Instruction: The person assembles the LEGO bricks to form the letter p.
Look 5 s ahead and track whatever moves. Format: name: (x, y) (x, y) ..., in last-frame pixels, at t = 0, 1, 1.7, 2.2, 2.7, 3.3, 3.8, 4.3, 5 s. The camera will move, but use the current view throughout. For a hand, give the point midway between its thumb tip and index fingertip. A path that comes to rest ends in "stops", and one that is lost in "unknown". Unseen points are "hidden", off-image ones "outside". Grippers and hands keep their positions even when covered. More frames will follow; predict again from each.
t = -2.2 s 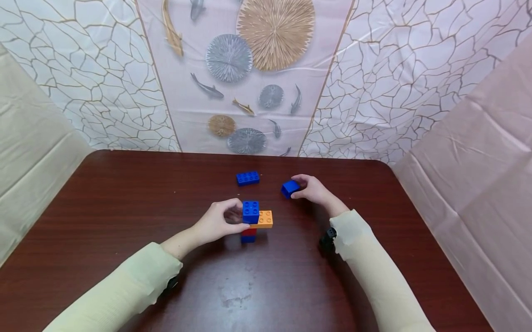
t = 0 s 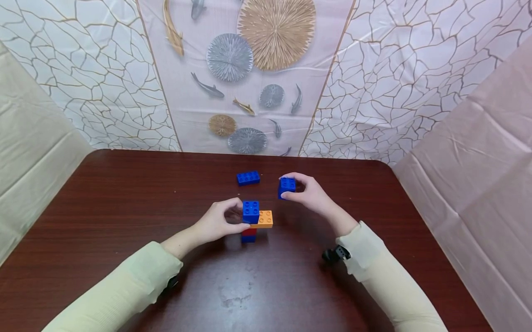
square blue brick: (288, 187) (273, 205) (273, 208) (274, 210) stops
right hand: (286, 185) (272, 206) (272, 208) (273, 211) (275, 209) (282, 198) (278, 175) (263, 174) (257, 179)

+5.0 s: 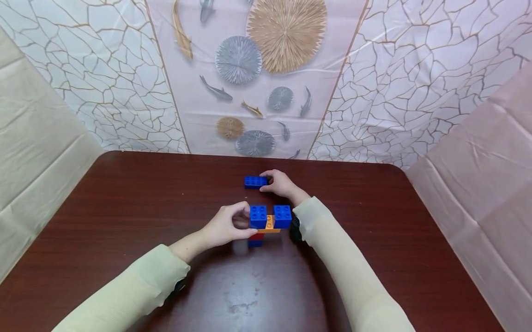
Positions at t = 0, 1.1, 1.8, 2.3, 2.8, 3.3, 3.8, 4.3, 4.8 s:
long blue brick: (256, 183) (264, 179) (266, 179) (269, 183) (272, 190) (270, 202) (268, 209) stops
right hand: (265, 182) (273, 179) (276, 179) (279, 182) (283, 188) (282, 200) (279, 207) (278, 210) (265, 206)

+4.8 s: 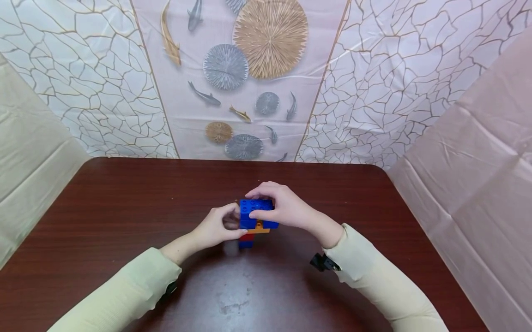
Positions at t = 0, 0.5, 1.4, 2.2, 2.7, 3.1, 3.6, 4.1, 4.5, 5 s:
square blue brick: (271, 224) (271, 224) (271, 224) (271, 224) (271, 224) (271, 224) (271, 224) (271, 220) (272, 211) (274, 196)
long blue brick: (256, 208) (257, 209) (257, 209) (256, 209) (257, 210) (258, 209) (257, 209) (258, 204) (259, 192) (261, 178)
blue, red and orange brick stack: (248, 231) (248, 231) (249, 232) (249, 232) (249, 232) (248, 231) (248, 231) (248, 229) (250, 221) (253, 212)
left hand: (251, 225) (251, 225) (252, 224) (251, 225) (252, 225) (251, 225) (253, 229) (252, 236) (254, 230) (255, 223)
right hand: (254, 206) (253, 209) (270, 207) (251, 208) (257, 208) (264, 209) (266, 208) (270, 205) (271, 192) (275, 175)

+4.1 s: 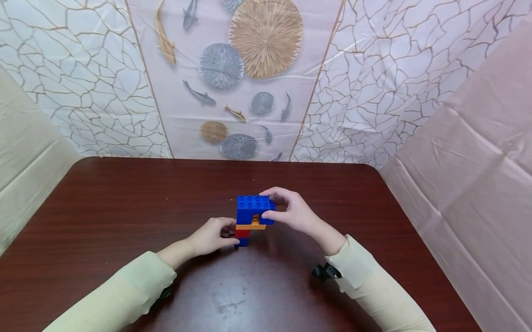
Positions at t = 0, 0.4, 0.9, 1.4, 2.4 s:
square blue brick: (269, 218) (269, 208) (271, 193) (272, 188) (265, 193)
long blue brick: (254, 203) (255, 192) (256, 177) (259, 175) (252, 184)
blue, red and orange brick stack: (244, 228) (246, 220) (249, 211) stops
left hand: (247, 235) (250, 229) (251, 222) stops
right hand: (266, 204) (267, 191) (270, 174) (273, 176) (267, 184)

